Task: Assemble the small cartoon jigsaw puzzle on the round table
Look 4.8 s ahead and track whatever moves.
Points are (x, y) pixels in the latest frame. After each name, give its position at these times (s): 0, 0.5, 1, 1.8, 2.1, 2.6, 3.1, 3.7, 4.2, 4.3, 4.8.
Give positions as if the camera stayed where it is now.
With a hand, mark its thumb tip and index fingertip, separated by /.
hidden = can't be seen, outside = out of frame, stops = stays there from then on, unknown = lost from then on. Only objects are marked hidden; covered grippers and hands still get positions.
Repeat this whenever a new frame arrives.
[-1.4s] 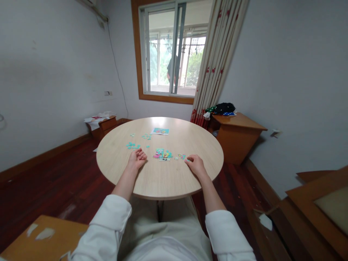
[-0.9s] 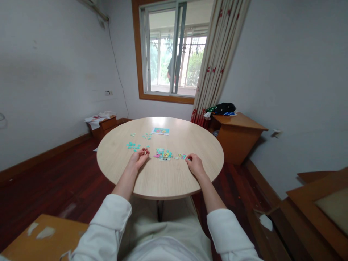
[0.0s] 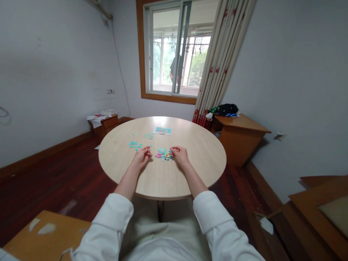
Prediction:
small colorful jigsaw piece: (171, 149) (172, 150) (171, 150) (167, 152) (163, 154) stops
left hand: (150, 149)/(149, 147) (153, 148)/(149, 149) (151, 148)/(148, 149) (158, 150)/(155, 153) (162, 154)/(156, 158) (164, 156)/(159, 159) (162, 154)/(157, 157) (163, 158)/(158, 160) (164, 158)/(160, 161) (164, 158)/(160, 161) (155, 149)/(152, 152)
right hand: (170, 148)/(171, 149) (173, 150)/(171, 149) (172, 151)/(170, 149) (166, 154)/(166, 151) (163, 156)/(164, 154) stops

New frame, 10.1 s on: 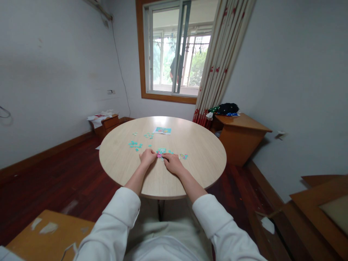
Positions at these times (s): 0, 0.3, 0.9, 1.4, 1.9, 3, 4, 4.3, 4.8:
left hand: (156, 154)/(155, 157) (156, 154)/(155, 157) (155, 153)/(156, 153) (154, 153)/(158, 153) (153, 154)/(157, 154) (145, 145)/(152, 142) (149, 150)/(149, 146) stops

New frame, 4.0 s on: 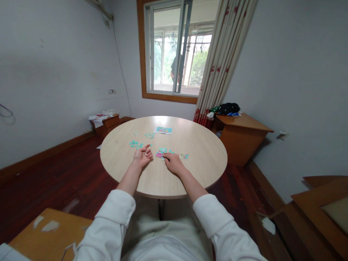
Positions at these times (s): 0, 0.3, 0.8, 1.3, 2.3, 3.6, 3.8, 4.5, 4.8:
small pale-backed jigsaw piece: (146, 153) (144, 152) (145, 152) (147, 152) (148, 152) (149, 148) (150, 148) stops

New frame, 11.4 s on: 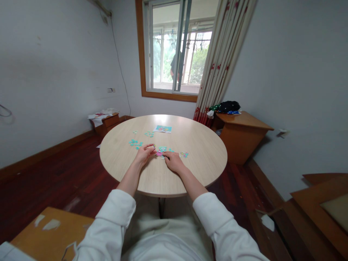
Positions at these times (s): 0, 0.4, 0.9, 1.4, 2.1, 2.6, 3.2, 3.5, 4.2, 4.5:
small pale-backed jigsaw piece: (154, 147) (160, 151) (163, 154) (164, 153) (180, 146) (182, 149) stops
left hand: (155, 148)/(153, 145) (161, 152)/(159, 150) (163, 156)/(161, 154) (163, 156)/(160, 155) (161, 151)/(158, 151) (158, 149)/(155, 149) (155, 146)/(152, 147) (154, 145)/(151, 146) stops
right hand: (165, 157)/(160, 155) (165, 152)/(162, 153) (164, 153)/(163, 156) (164, 153)/(163, 156) (179, 146)/(178, 148) (185, 149)/(183, 150) (180, 153)/(183, 153) (180, 153)/(182, 152) (182, 149)/(180, 149) (183, 149)/(180, 148)

